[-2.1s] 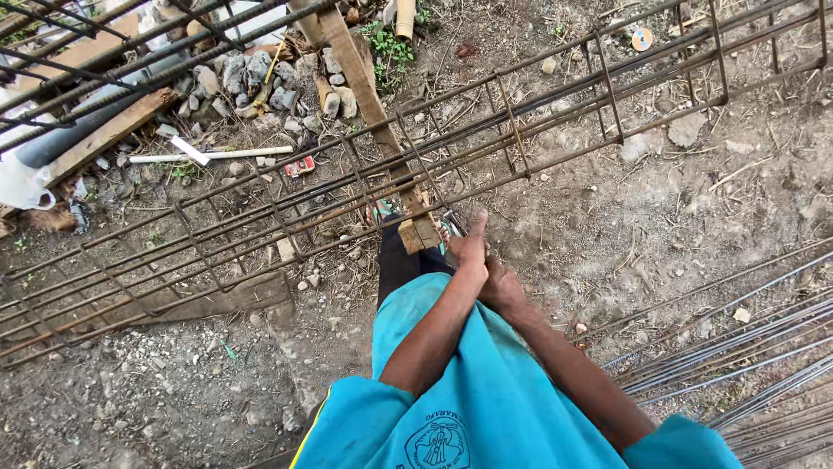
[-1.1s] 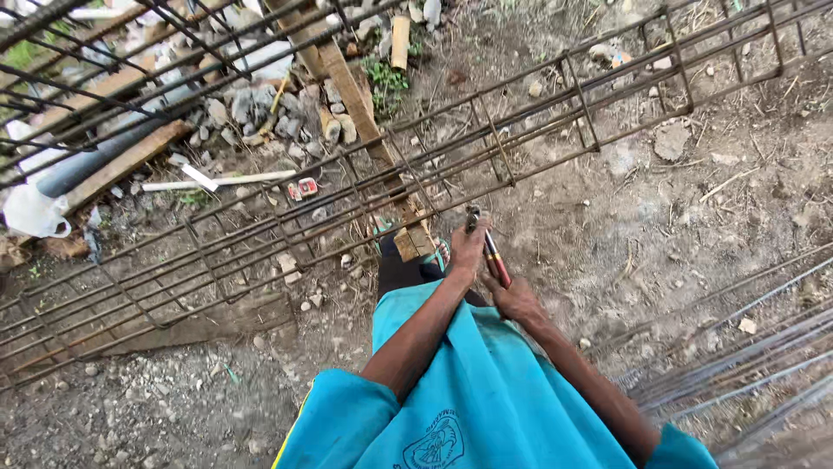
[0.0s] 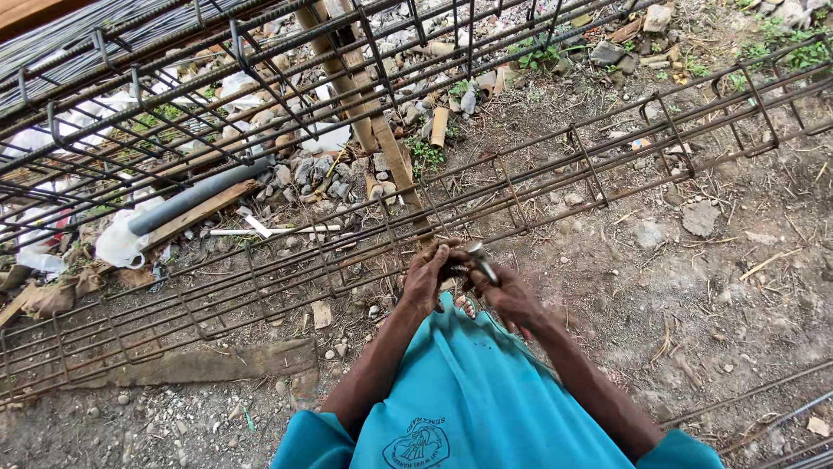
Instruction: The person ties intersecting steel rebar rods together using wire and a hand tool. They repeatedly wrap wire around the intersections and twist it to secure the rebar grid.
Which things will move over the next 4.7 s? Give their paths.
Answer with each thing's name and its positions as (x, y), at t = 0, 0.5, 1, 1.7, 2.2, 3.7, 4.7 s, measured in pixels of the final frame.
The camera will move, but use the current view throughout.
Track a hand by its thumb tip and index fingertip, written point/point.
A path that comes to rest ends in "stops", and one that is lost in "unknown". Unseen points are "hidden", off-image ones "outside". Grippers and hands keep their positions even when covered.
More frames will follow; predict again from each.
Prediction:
red-handled steel pincers: (489, 272) (471, 253) (506, 244) (495, 203) (466, 194) (457, 192) (445, 172)
thin piece of tie wire: (449, 255) (441, 222) (423, 177) (439, 181) (446, 169) (435, 165) (429, 162)
left hand: (445, 246)/(458, 241) (434, 211)/(449, 210) (418, 182)/(420, 175) (433, 187)/(441, 179) (440, 187)/(446, 171) (434, 166)/(429, 163) (428, 156)/(430, 160)
right hand: (475, 276)/(474, 285) (458, 249)/(460, 254) (484, 230)/(484, 231) (491, 206)/(491, 207) (454, 192)/(452, 196) (443, 189)/(444, 192) (427, 173)/(437, 180)

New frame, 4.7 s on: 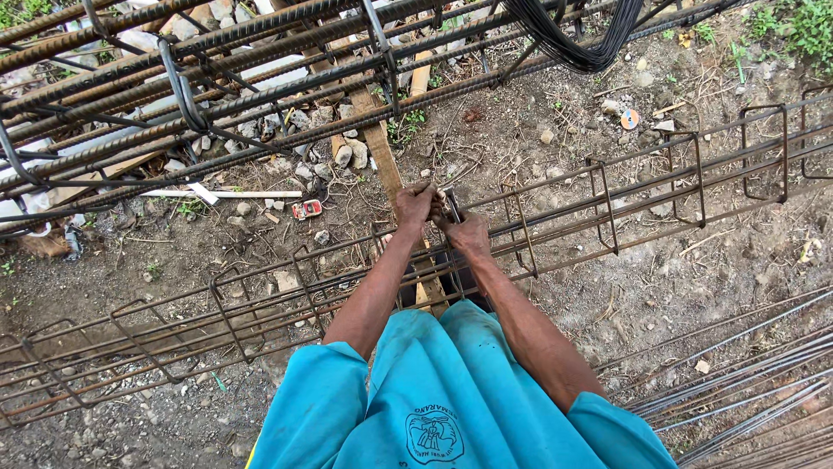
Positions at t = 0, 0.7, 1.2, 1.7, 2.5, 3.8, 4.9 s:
thin piece of tie wire: (436, 195) (439, 199) (435, 218) (438, 219) (436, 221) (438, 213) (436, 212)
left hand: (434, 185)/(434, 185) (437, 196)/(443, 195) (432, 221)/(435, 218) (437, 220)/(441, 217) (425, 226)/(429, 225) (428, 226)/(425, 223) (432, 214)/(424, 186)

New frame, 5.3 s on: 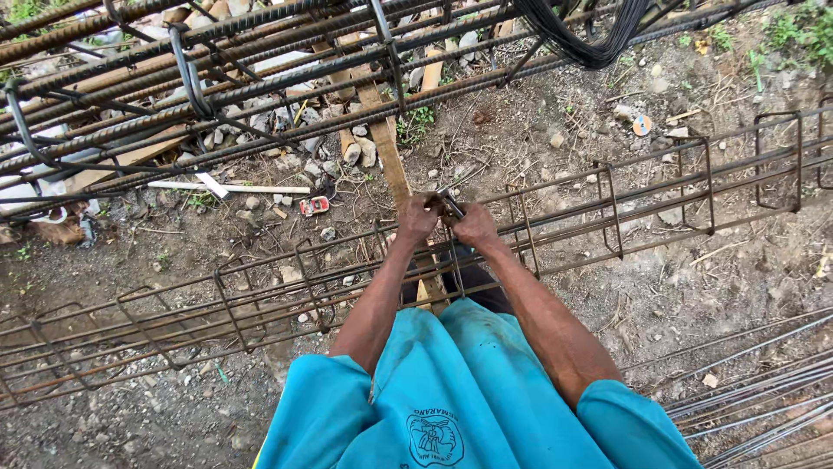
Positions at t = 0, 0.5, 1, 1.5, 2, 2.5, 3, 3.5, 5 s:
red-handled steel pincers: (454, 208) (457, 207) (478, 216) (472, 217) (445, 175) (470, 229) (505, 213) (494, 196) (492, 209)
thin piece of tie wire: (437, 207) (442, 196) (446, 200) (445, 207) (438, 197) (435, 209) (449, 200) (447, 191) hidden
left hand: (443, 206)/(445, 197) (440, 190)/(435, 174) (437, 195)/(433, 179) (445, 219)/(436, 197) (442, 217)/(439, 206) (441, 216)/(439, 209) (457, 205)/(456, 201) (444, 194)/(448, 190) (481, 221)/(486, 203)
right hand: (445, 220)/(450, 222) (450, 218)/(452, 217) (460, 216)/(462, 219) (455, 210)/(458, 212) (446, 200)/(452, 202) (450, 223)/(453, 227) (499, 231)/(499, 214) (508, 206)/(500, 203) (516, 238)/(514, 203)

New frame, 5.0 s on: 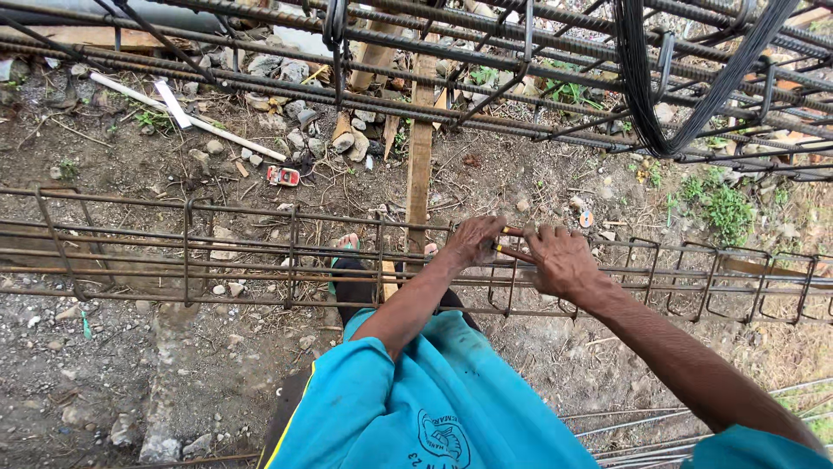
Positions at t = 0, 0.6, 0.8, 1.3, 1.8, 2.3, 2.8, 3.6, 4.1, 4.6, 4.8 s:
red-handled steel pincers: (508, 240) (517, 238) (514, 238) (515, 250) (508, 265) (516, 254) (517, 249) (504, 268) (476, 355) (436, 381) (436, 396)
left hand: (490, 247)/(501, 233) (496, 248)/(510, 227) (499, 250)/(511, 225) (499, 252)/(511, 242) (501, 257)/(508, 255) (510, 258)/(517, 239) (500, 252)/(506, 240) (493, 263)/(488, 263) (475, 351)/(467, 345) (432, 362)/(418, 364) (433, 376)/(418, 378)
right hand: (527, 271)/(531, 240) (519, 254)/(532, 240) (538, 259)/(528, 222) (532, 267)/(537, 256) (515, 286)/(520, 292) (518, 275)/(528, 269) (533, 273)/(538, 263) (515, 288)/(522, 299) (490, 380)/(497, 364) (447, 405)/(460, 373) (442, 423)/(456, 383)

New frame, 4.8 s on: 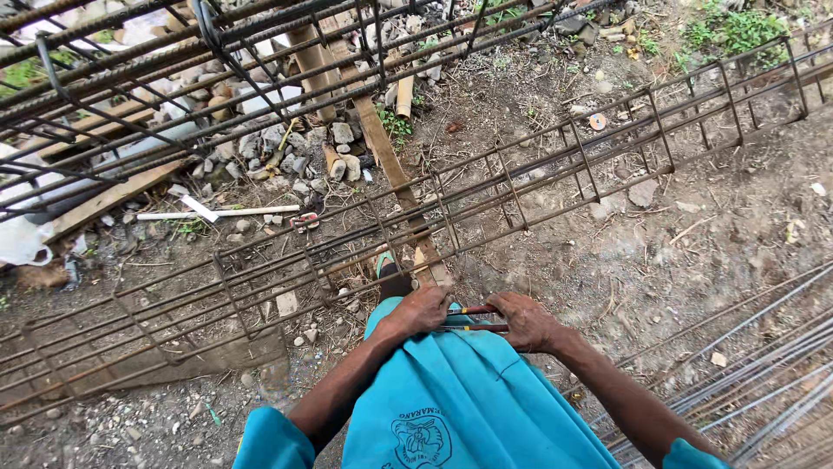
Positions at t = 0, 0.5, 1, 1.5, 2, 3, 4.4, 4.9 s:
red-handled steel pincers: (469, 319) (482, 358) (466, 366) (473, 362) (478, 369) (476, 385) (506, 252) (453, 191)
thin piece of tie wire: hidden hidden (412, 347) (436, 346) (444, 370) hidden (322, 368) (307, 379)
left hand: (453, 299)/(444, 309) (468, 342)/(465, 340) (418, 322)/(429, 326) (448, 335)/(450, 340) (454, 370)/(458, 360) (450, 384)/(447, 383) (325, 376)/(328, 375) (320, 393)/(322, 390)
right hand: (487, 342)/(487, 303) (507, 376)/(503, 364) (494, 378)/(493, 373) (497, 388)/(491, 376) (502, 385)/(501, 372) (498, 394)/(494, 381) (506, 259)/(495, 275) (467, 184)/(458, 196)

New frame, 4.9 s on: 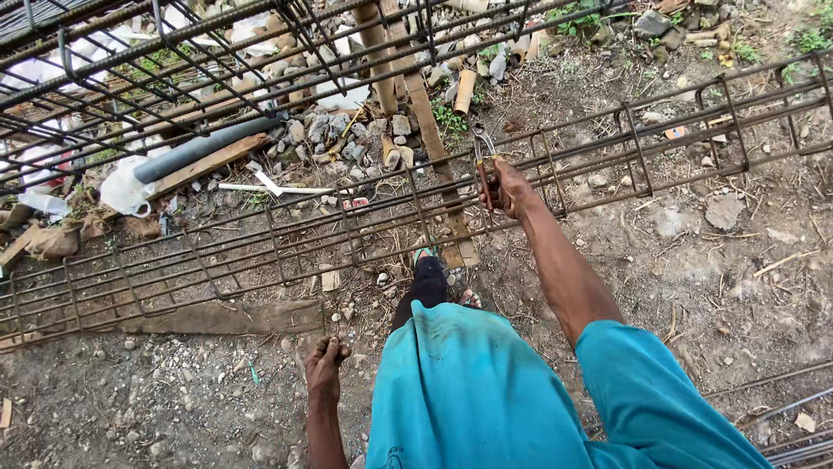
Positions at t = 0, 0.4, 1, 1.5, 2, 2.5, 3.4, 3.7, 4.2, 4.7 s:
red-handled steel pincers: (487, 164) (502, 160) (520, 174) (489, 251) (482, 255) (497, 274) (502, 381) (508, 347) (512, 354) (511, 326)
thin piece of tie wire: (325, 326) (324, 312) (336, 313) (353, 319) (349, 333) (355, 324) (469, 368) (480, 352) (476, 335) (460, 303)
left hand: (335, 341)/(338, 339) (337, 327)/(339, 325) (344, 322)/(346, 320) (359, 329)/(363, 328) (358, 342)/(359, 340) (361, 332)/(364, 330) (474, 362)/(475, 363) (477, 369)/(480, 363) (473, 338)/(482, 334) (461, 299)/(469, 301)
right hand: (500, 157)/(492, 171) (507, 157)/(493, 172) (526, 170)/(514, 187) (499, 275)/(506, 270) (485, 281)/(496, 269) (496, 300)/(509, 290) (505, 394)/(487, 367) (501, 358)/(502, 365) (506, 364)/(504, 364) (500, 335)/(499, 336)

